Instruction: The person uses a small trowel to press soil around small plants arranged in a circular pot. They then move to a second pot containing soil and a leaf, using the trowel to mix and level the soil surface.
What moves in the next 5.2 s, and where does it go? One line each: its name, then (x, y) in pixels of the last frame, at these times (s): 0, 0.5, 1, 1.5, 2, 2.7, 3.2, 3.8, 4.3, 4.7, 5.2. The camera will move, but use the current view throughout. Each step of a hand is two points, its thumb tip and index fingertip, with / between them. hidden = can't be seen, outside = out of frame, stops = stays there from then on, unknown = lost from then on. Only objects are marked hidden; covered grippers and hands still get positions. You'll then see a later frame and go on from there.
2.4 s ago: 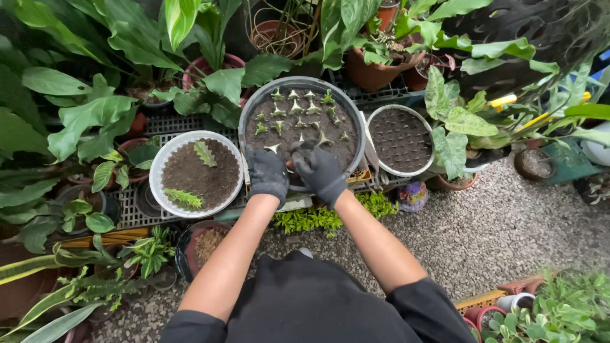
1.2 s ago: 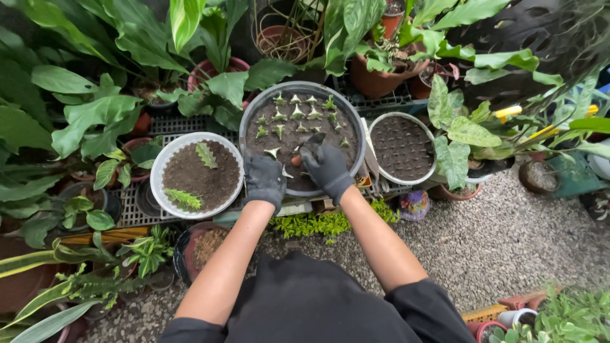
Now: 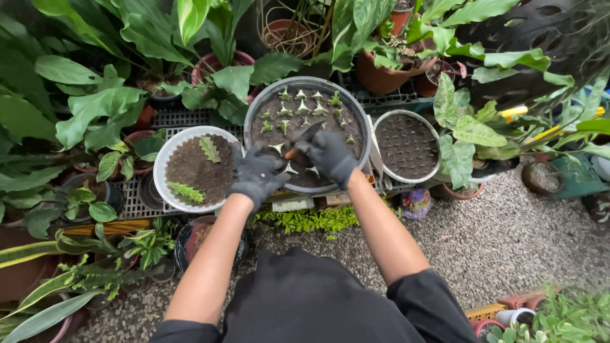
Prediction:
small trowel with orange handle: (303, 141) (318, 142) (314, 168) (307, 168) (302, 170) (299, 150) (297, 153) (312, 155) (327, 166) (312, 172) (333, 174)
left hand: (286, 180)/(280, 168) (283, 174)/(280, 170) (284, 174)/(281, 173) (284, 175)/(284, 173) (283, 173)/(283, 173) (279, 172)/(280, 170) (274, 171)/(276, 167) (275, 171)/(275, 166) (277, 171)/(276, 169) (280, 171)/(278, 166) (293, 175)/(297, 171)
right hand: (299, 145)/(297, 140) (313, 142)/(309, 135) (306, 173)/(305, 167) (296, 172)/(294, 164) (296, 179)/(295, 178) (293, 155)/(310, 158) (291, 157)/(307, 160) (310, 154)/(307, 151) (320, 170)/(317, 167) (305, 180)/(300, 174) (324, 172)/(321, 164)

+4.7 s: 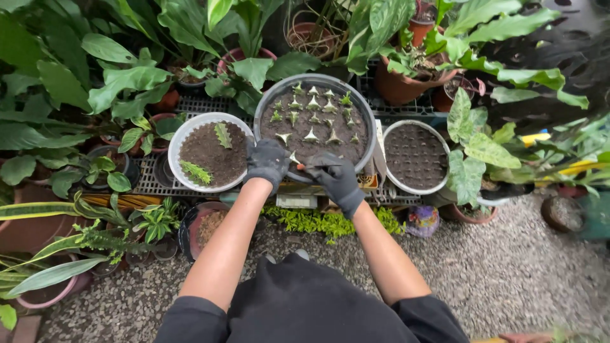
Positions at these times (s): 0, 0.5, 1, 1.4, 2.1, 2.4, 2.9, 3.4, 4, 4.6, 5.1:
small trowel with orange handle: (317, 163) (337, 166) (326, 167) (378, 156) (351, 158) (328, 170) (368, 164) (343, 157) (338, 139) (302, 134) (298, 136)
left hand: (288, 161)/(287, 157) (300, 166)/(304, 162) (304, 163)/(303, 164) (305, 173)/(306, 158) (306, 172)/(307, 161) (306, 164)/(307, 160) (313, 175)/(309, 158) (308, 171)/(312, 160) (265, 145)/(273, 148) (280, 157)/(279, 151) (278, 141)/(281, 133)
right hand: (310, 170)/(306, 164) (329, 163)/(327, 155) (321, 170)/(318, 165) (367, 151)/(362, 145) (346, 153)/(346, 146) (322, 173)/(320, 165) (361, 161)/(355, 155) (337, 163)/(336, 157) (334, 137)/(329, 129) (297, 134)/(294, 126) (290, 137)/(297, 143)

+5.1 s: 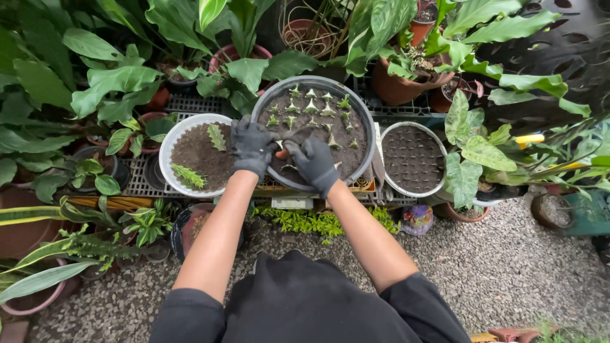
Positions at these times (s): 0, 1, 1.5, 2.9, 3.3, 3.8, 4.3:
small trowel with orange handle: (295, 145) (286, 149) (294, 158) (316, 146) stops
left hand: (275, 148)/(278, 139) (270, 139)/(266, 139) (276, 145)/(275, 138) (291, 175)/(283, 166) (278, 164)/(279, 166) (278, 159)/(279, 163) (274, 159)/(276, 163)
right hand: (288, 145)/(295, 152) (283, 148)/(281, 140) (287, 158)/(283, 162) (311, 145)/(323, 158) (305, 141)/(305, 146) (306, 143)/(301, 144) (306, 143)/(304, 136)

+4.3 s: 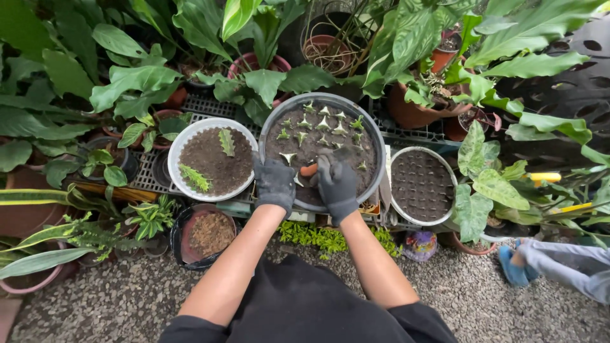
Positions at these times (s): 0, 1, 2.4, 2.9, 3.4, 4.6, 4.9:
small trowel with orange handle: (324, 164) (295, 164) (312, 154) (325, 132) (310, 137) (376, 143) (383, 139)
left hand: (285, 174)/(287, 177) (275, 181)/(272, 177) (282, 156)/(284, 154) (271, 150)/(276, 145) (285, 167)/(277, 152) (307, 167)/(311, 153) (309, 164)/(315, 143)
right hand: (319, 162)/(317, 155) (290, 164)/(294, 166) (305, 151)/(299, 153) (320, 131)/(316, 126) (311, 139)/(314, 143) (370, 142)/(368, 137) (374, 133)/(370, 128)

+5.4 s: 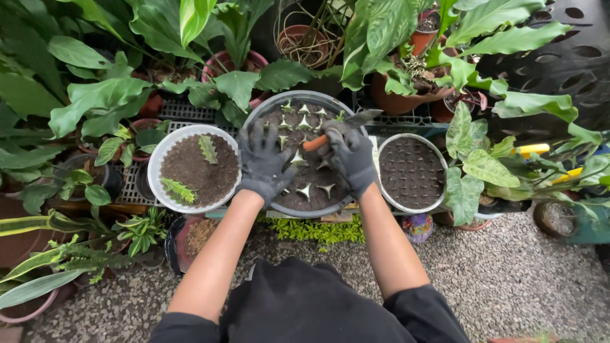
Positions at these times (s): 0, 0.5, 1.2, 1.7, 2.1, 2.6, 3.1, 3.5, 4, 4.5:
small trowel with orange handle: (339, 131) (328, 165) (347, 148) (322, 148) (346, 153) (327, 166) (323, 168) (353, 151) (327, 151) (338, 143)
left hand: (293, 171)/(288, 151) (284, 156)/(291, 139) (289, 160)/(288, 155) (303, 153)/(295, 132) (287, 165)/(292, 153) (294, 173)/(292, 144) (297, 163)/(295, 152) (300, 174)/(297, 160) (306, 158)/(301, 156) (301, 163)/(298, 164)
right hand: (330, 133)/(324, 127) (324, 164)/(318, 160) (340, 146)/(334, 140) (317, 148)/(314, 145) (339, 152)/(330, 148) (322, 166)/(313, 171) (316, 169)/(311, 167) (342, 149)/(336, 143) (320, 147)/(322, 150) (332, 142)/(328, 140)

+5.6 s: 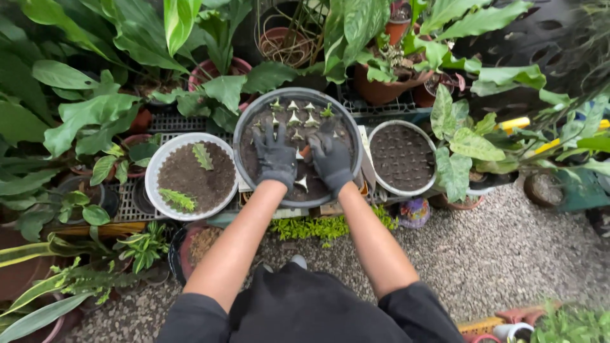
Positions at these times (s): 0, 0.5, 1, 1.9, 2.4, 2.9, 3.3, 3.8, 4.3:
small trowel with orange handle: (317, 141) (315, 153) (317, 150) (348, 161) (325, 172) (340, 169) (308, 190) (322, 181) (381, 126)
left hand: (297, 152)/(292, 146) (283, 169)/(285, 148) (282, 172)/(281, 164) (295, 193)/(296, 173) (294, 188)/(292, 178) (287, 181)/(285, 180) (266, 183)/(268, 180) (272, 187)/(268, 187) (269, 171)/(263, 164)
right hand: (312, 139)/(309, 140) (307, 154)/(302, 153) (314, 152)/(308, 151) (340, 161)/(333, 157) (317, 171)/(314, 167) (333, 168)/(326, 164) (300, 192)/(294, 185) (313, 179)/(304, 175) (378, 121)/(377, 109)

